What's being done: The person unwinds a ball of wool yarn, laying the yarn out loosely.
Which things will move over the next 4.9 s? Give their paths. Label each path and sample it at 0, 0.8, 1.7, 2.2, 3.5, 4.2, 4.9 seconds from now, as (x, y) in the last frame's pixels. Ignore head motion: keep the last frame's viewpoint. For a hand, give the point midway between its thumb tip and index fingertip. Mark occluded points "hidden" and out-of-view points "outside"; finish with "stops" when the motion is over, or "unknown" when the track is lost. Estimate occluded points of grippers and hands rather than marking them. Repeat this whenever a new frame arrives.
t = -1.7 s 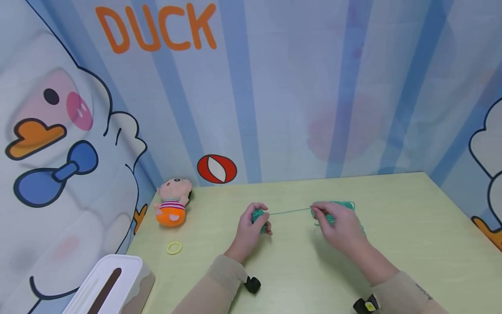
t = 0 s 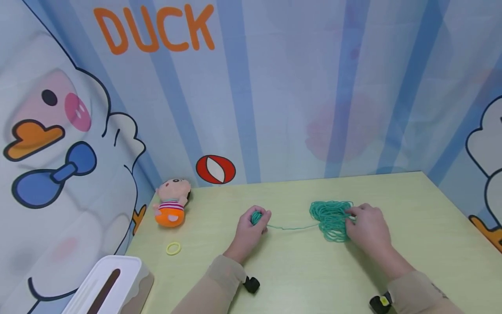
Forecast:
left hand: (267, 210) (270, 211) (265, 209) (265, 211) (264, 206) (260, 205) (254, 203)
right hand: (337, 212) (276, 220) (324, 211) (346, 207) (276, 213) (309, 199) (342, 209)

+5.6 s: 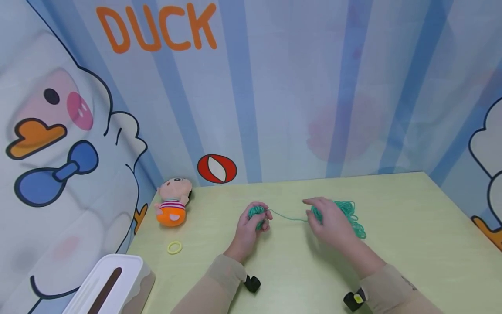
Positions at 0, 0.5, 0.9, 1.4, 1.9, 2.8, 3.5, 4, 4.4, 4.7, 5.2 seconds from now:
right hand: (301, 203) (276, 211) (299, 202) (331, 204) (351, 209) (269, 211) (285, 205) (298, 207) (314, 204) (327, 203) (345, 209)

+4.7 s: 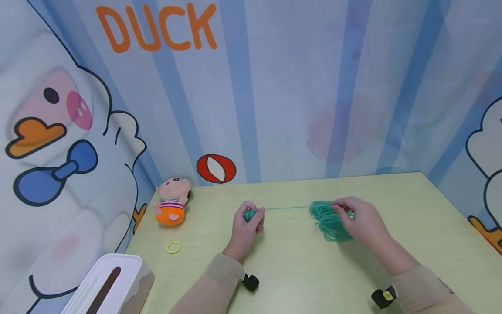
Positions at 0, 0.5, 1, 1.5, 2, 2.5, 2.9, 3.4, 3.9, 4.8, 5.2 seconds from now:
right hand: (326, 203) (344, 209) (326, 204) (272, 214) (296, 207) (323, 204) (341, 209) (341, 210) (279, 206) (297, 204) (317, 204)

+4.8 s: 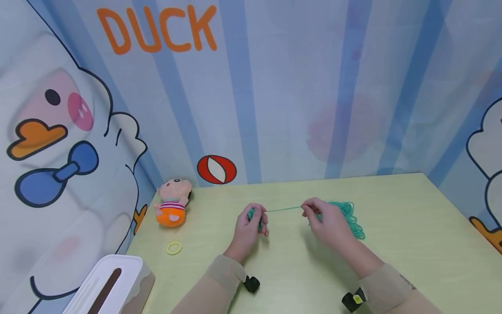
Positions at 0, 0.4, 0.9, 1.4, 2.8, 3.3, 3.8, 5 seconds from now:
right hand: (298, 205) (318, 205) (342, 205) (346, 216) (298, 207) (321, 204) (337, 202) (276, 208)

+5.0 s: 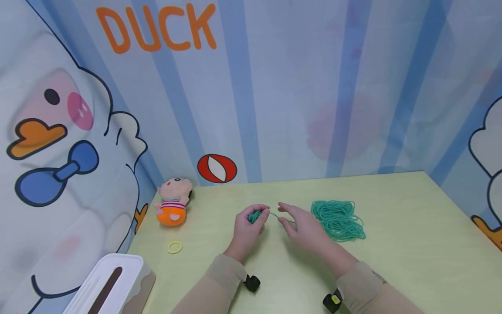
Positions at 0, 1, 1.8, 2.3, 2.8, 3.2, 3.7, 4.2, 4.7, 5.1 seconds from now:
right hand: (277, 207) (306, 204) (335, 203) (347, 214) (303, 207) (279, 214) (300, 206) (317, 202) (339, 204) (349, 212)

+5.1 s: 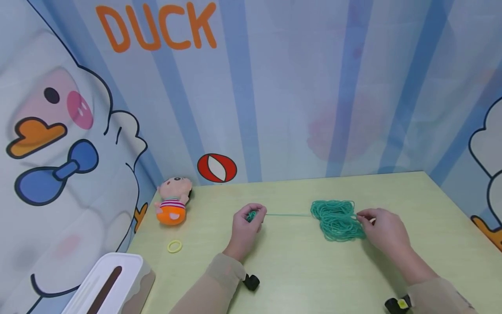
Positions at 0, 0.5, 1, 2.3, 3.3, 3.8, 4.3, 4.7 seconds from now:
right hand: (349, 212) (304, 205) (283, 214) (354, 225) (281, 218) (307, 212) (327, 211) (338, 213)

